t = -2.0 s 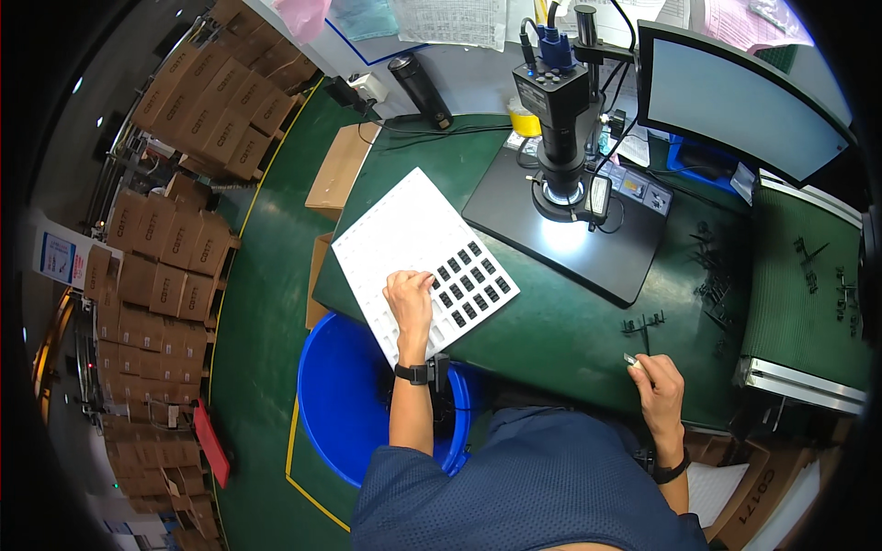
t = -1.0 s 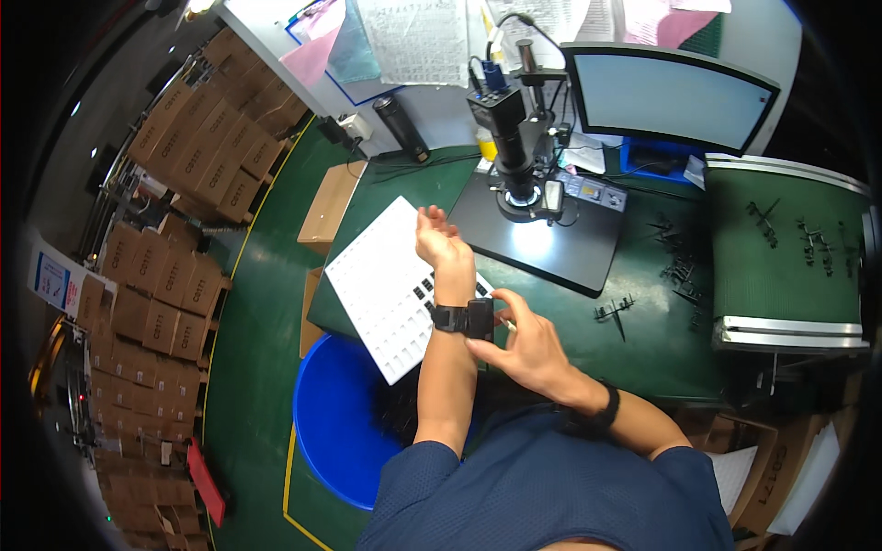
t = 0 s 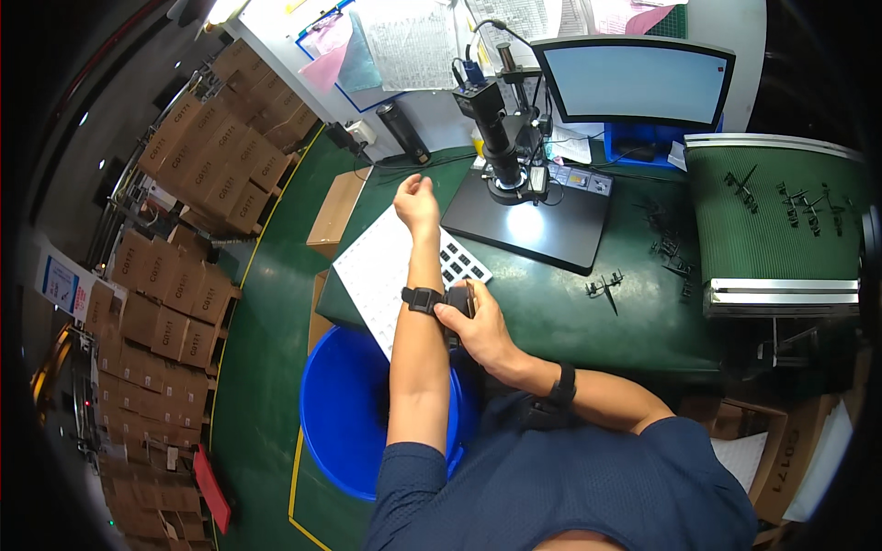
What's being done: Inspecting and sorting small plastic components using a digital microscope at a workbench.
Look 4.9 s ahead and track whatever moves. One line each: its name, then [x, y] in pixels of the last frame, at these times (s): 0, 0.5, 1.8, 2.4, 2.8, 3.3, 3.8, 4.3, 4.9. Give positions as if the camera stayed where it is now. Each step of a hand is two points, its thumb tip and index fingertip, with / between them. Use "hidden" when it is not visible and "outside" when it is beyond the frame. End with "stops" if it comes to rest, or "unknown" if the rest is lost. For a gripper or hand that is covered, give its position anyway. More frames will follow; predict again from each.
small craft knife with pale handle: [486, 298] [479, 300] [474, 342] [506, 338] [402, 327] [435, 327] [610, 325] [602, 312] [600, 311]
small black plastic component: hidden hidden hidden hidden hidden hidden hidden [580, 302] [535, 280]
left hand: [425, 182]/[419, 177] [484, 213]/[485, 204] [384, 231]/[395, 227] [313, 233]/[317, 234] [398, 230]/[393, 219] [435, 226]/[425, 212] [514, 295]/[516, 291] [578, 294]/[583, 295] [528, 276]/[535, 270]
right hand: [439, 311]/[453, 296] [447, 311]/[462, 295] [457, 359]/[447, 344] [469, 365]/[467, 355] [396, 335]/[406, 321] [427, 357]/[422, 339] [567, 315]/[577, 316] [596, 303]/[605, 304] [594, 308]/[601, 307]

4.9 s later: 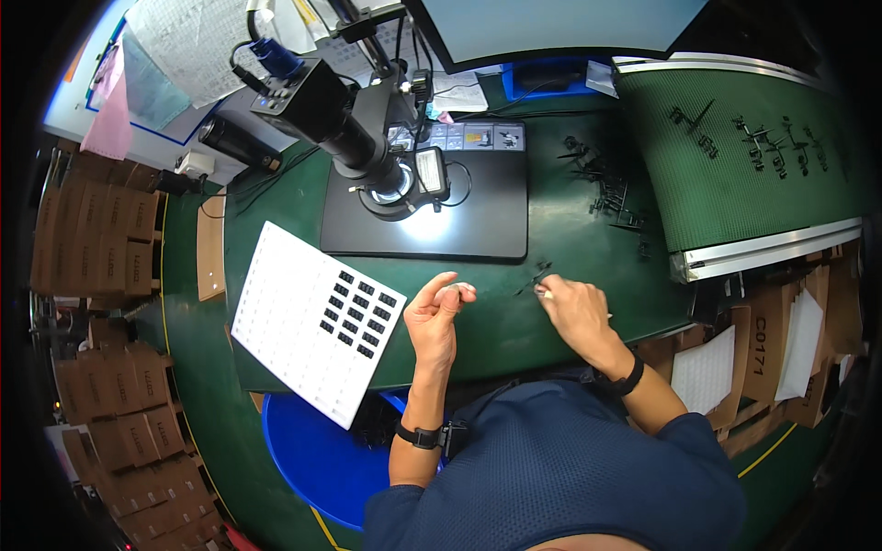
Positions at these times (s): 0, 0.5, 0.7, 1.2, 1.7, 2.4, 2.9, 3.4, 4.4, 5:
small craft knife with pale handle: [547, 293] [529, 317] [521, 319] [514, 325] [515, 324] [517, 332] [513, 338] [509, 341] [533, 316] [523, 318]
small black plastic component: [462, 293] [485, 316] [485, 319] [482, 325] [485, 334] [486, 329] [491, 335] [491, 338] hidden hidden
left hand: [452, 295]/[457, 279] [486, 323]/[484, 303] [487, 326]/[486, 307] [482, 334]/[482, 315] [491, 342]/[486, 322] [492, 338]/[489, 318] [499, 346]/[492, 322] [498, 345]/[493, 324] [421, 213]/[418, 209] [419, 213]/[401, 208]
right hand: [539, 293]/[546, 288] [526, 327]/[534, 307] [521, 328]/[523, 307] [515, 334]/[517, 314] [515, 334]/[517, 315] [518, 338]/[520, 322] [516, 345]/[519, 328] [515, 348]/[516, 333] [535, 323]/[539, 310] [526, 325]/[529, 313]

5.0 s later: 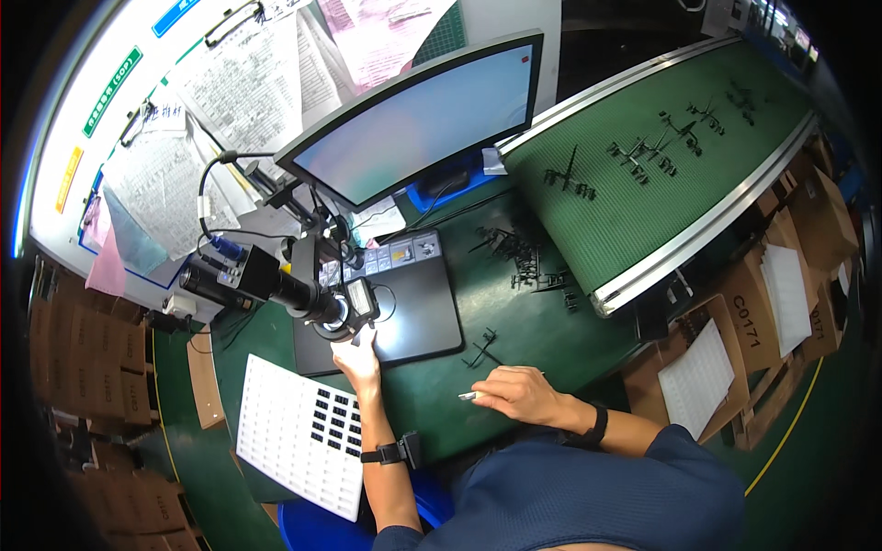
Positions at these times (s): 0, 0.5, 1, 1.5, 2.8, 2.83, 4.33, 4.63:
small craft knife with pale handle: [474, 395] [476, 399] [487, 395] [479, 403] [462, 454] [460, 453] [501, 374] [489, 416]
black plastic runner with parts: [482, 350] [482, 350] [482, 350] [482, 350] [482, 350] [482, 350] [476, 360] [464, 408]
small black plastic component: hidden hidden hidden [350, 474] [339, 454] stops
small black plastic component: hidden hidden hidden hidden hidden hidden [460, 367] [446, 380]
left hand: [371, 328]/[355, 327] [366, 325]/[355, 325] [335, 404]/[330, 400] [358, 462]/[353, 459] [293, 395]/[293, 384] [295, 391]/[295, 382] [447, 368]/[447, 351] [446, 375]/[454, 377]
right hand: [477, 400]/[478, 389] [478, 403]/[479, 392] [490, 400]/[487, 389] [483, 407]/[479, 396] [446, 459]/[440, 447] [444, 464]/[438, 452] [490, 377]/[492, 369] [477, 402]/[479, 397]

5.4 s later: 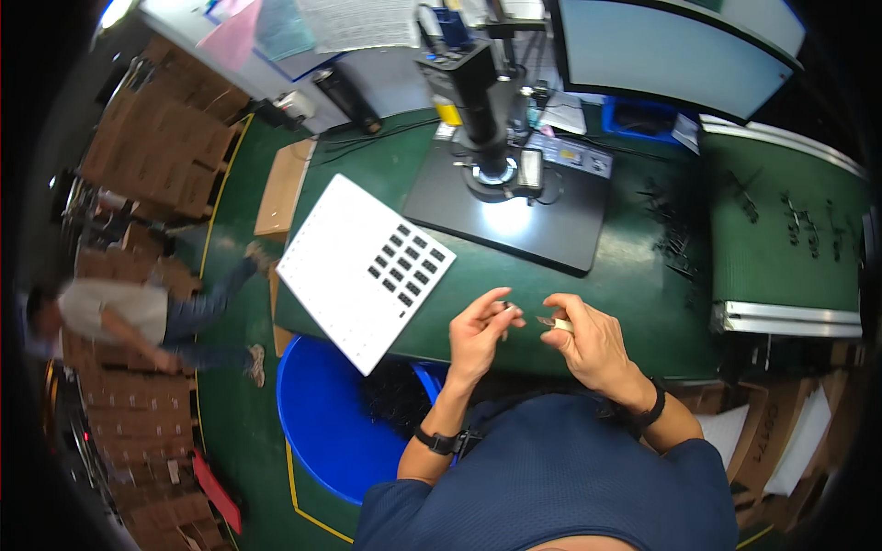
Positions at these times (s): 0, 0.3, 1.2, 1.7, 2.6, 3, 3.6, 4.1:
small craft knife with pale handle: [560, 324] [566, 334] [556, 347] [552, 343] [592, 332] [579, 334] [582, 326] [584, 327]
small black plastic component: [506, 306] [533, 332] [542, 339] [543, 335] [495, 233] hidden hidden hidden
left hand: [511, 312]/[512, 294] [532, 341]/[532, 322] [541, 349]/[541, 328] [533, 336]/[533, 327] [490, 237]/[485, 231] [509, 206]/[501, 198] [497, 202]/[488, 193] [508, 202]/[495, 196]
right hand: [533, 340]/[547, 311] [562, 342]/[570, 328] [559, 354]/[568, 339] [557, 352]/[565, 341] [589, 339]/[599, 328] [579, 340]/[589, 330] [582, 332]/[590, 325] [583, 334]/[592, 325]

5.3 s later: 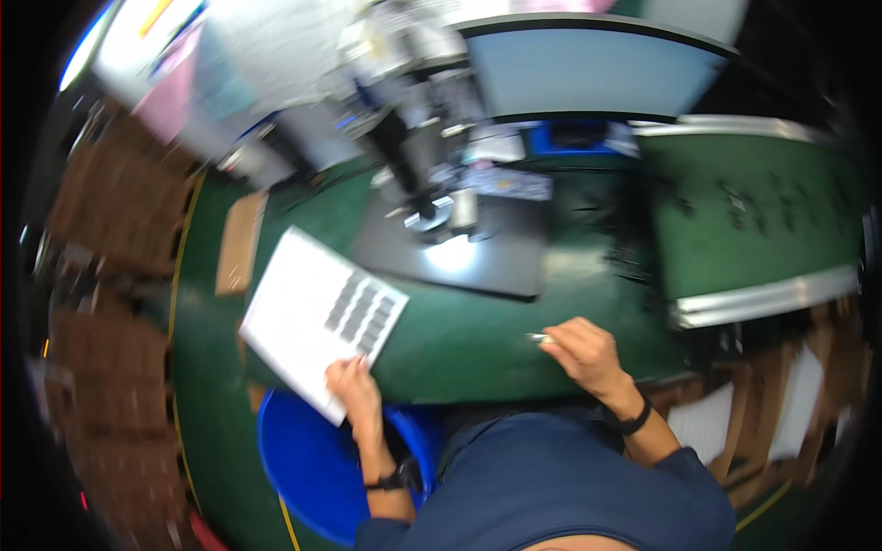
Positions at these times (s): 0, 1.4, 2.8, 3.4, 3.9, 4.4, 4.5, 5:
small craft knife with pale handle: [544, 339] [567, 341] [522, 367] [521, 365] [540, 349] [554, 354] [551, 353] [547, 355]
black plastic runner with parts: [671, 194] [549, 323] [542, 330] stops
small black plastic component: hidden [535, 323] [510, 357] [512, 357] [461, 239] hidden hidden hidden
left hand: [363, 365]/[358, 360] [516, 317]/[521, 317] [505, 367]/[506, 350] [507, 364]/[503, 349] [451, 254]/[445, 242] [455, 244]/[438, 240] stops
right hand: [546, 344]/[550, 333] [546, 337]/[556, 333] [524, 374]/[530, 356] [523, 371]/[530, 354] [541, 354]/[549, 341] [554, 359]/[561, 347] [550, 359]/[558, 347] [545, 362]/[553, 349]

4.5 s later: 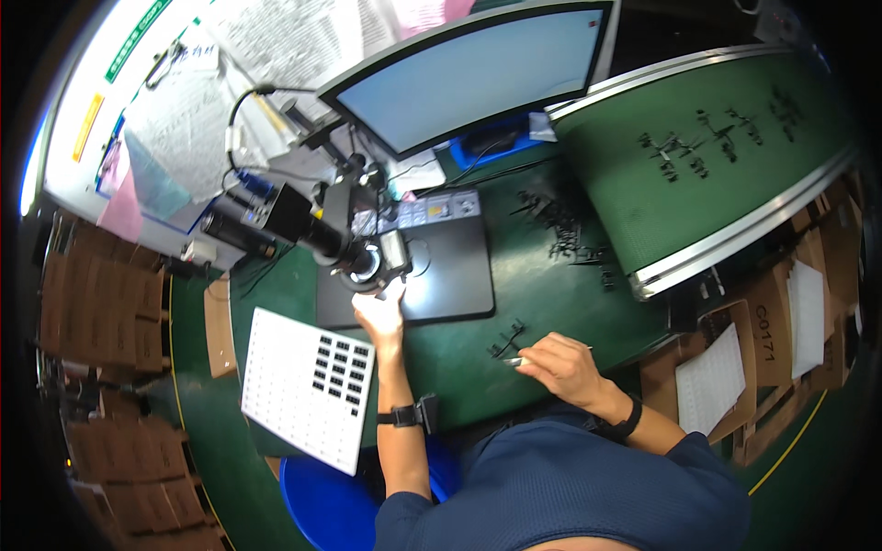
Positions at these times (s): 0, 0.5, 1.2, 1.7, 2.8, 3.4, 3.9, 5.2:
small craft knife with pale handle: [521, 361] [518, 363] [514, 367] [523, 342] [517, 356] [489, 376] [488, 381] [518, 363]
small black plastic component: hidden hidden hidden hidden [435, 352] [470, 377] [471, 380] hidden
left hand: [401, 282]/[386, 279] [400, 279]/[389, 275] [351, 400]/[346, 398] [354, 411]/[341, 410] [433, 350]/[434, 339] [478, 382]/[469, 366] [477, 382]/[470, 368] [403, 284]/[387, 279]
right hand: [522, 366]/[526, 353] [518, 370]/[522, 356] [516, 372]/[516, 359] [525, 348]/[526, 336] [511, 360]/[520, 349] [494, 384]/[495, 366] [493, 388]/[494, 371] [518, 368]/[521, 355]

